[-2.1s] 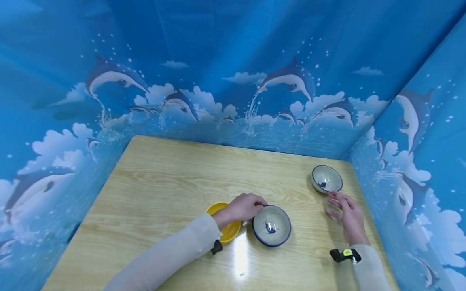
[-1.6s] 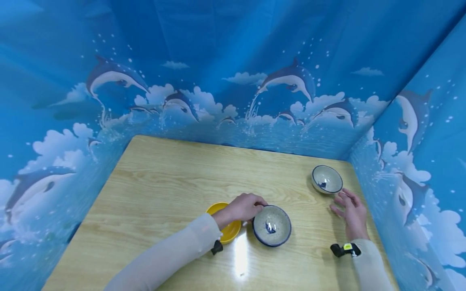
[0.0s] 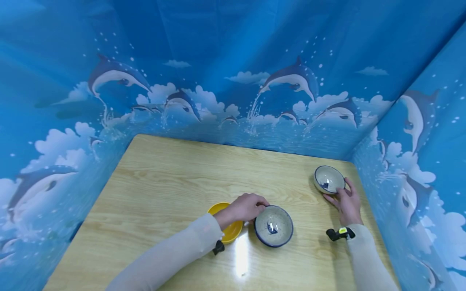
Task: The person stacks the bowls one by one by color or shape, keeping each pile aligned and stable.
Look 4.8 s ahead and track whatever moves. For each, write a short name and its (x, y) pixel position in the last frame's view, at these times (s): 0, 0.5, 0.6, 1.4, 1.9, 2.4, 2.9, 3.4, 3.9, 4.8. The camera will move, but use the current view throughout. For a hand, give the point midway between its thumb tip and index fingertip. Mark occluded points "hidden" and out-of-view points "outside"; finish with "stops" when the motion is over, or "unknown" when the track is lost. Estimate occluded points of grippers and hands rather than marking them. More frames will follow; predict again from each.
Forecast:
gray ceramic bowl with blue rim: (329, 180) (330, 182) (331, 184) (326, 191) (321, 196) (318, 200) (313, 204) (306, 207) (303, 208) (292, 215)
right hand: (342, 184) (343, 187) (343, 188) (339, 193) (335, 196) (333, 200) (327, 202) (320, 204) (316, 203) (305, 207)

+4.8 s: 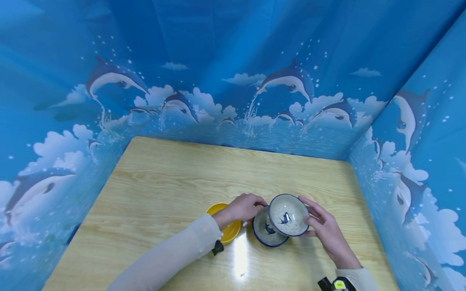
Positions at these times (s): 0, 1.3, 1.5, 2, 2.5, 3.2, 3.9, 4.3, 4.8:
gray ceramic bowl with blue rim: (289, 215) (278, 220) (277, 220) (277, 221) (276, 222) stops
right hand: (302, 207) (289, 211) (288, 211) (288, 210) (288, 210) (286, 210) stops

